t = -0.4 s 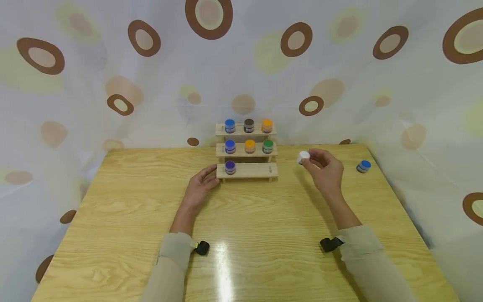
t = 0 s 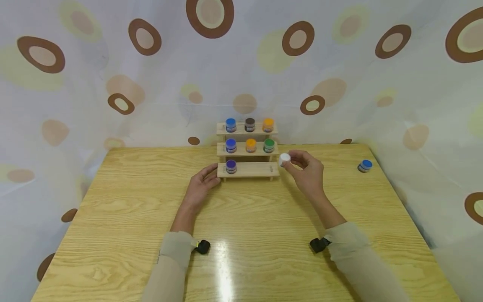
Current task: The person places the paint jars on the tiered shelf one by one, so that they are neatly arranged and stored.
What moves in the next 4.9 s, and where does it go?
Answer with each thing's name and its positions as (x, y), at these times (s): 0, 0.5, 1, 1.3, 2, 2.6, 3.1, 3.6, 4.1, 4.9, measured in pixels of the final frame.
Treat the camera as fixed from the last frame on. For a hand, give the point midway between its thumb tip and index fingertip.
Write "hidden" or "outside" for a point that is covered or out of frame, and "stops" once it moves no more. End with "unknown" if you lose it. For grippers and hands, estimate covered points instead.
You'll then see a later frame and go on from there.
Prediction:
white-lidded paint jar: (285, 159) (265, 163) (254, 166) (251, 166) stops
right hand: (291, 157) (270, 160) (260, 163) (256, 164) (269, 164) (307, 160) (341, 164) (362, 168) (372, 166) (365, 161)

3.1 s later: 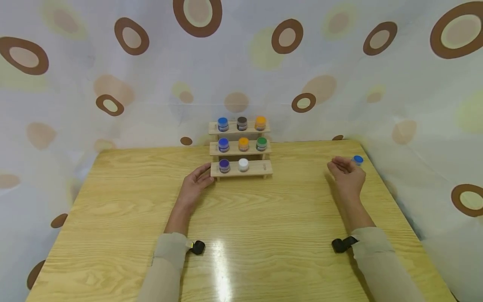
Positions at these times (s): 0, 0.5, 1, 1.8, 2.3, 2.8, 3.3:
blue-lidded paint jar: (357, 161) (357, 161) (357, 161) (355, 161) (334, 159) (302, 159) (277, 161)
right hand: (333, 160) (354, 164) (363, 162) (356, 157) (336, 155) (305, 156) (283, 158)

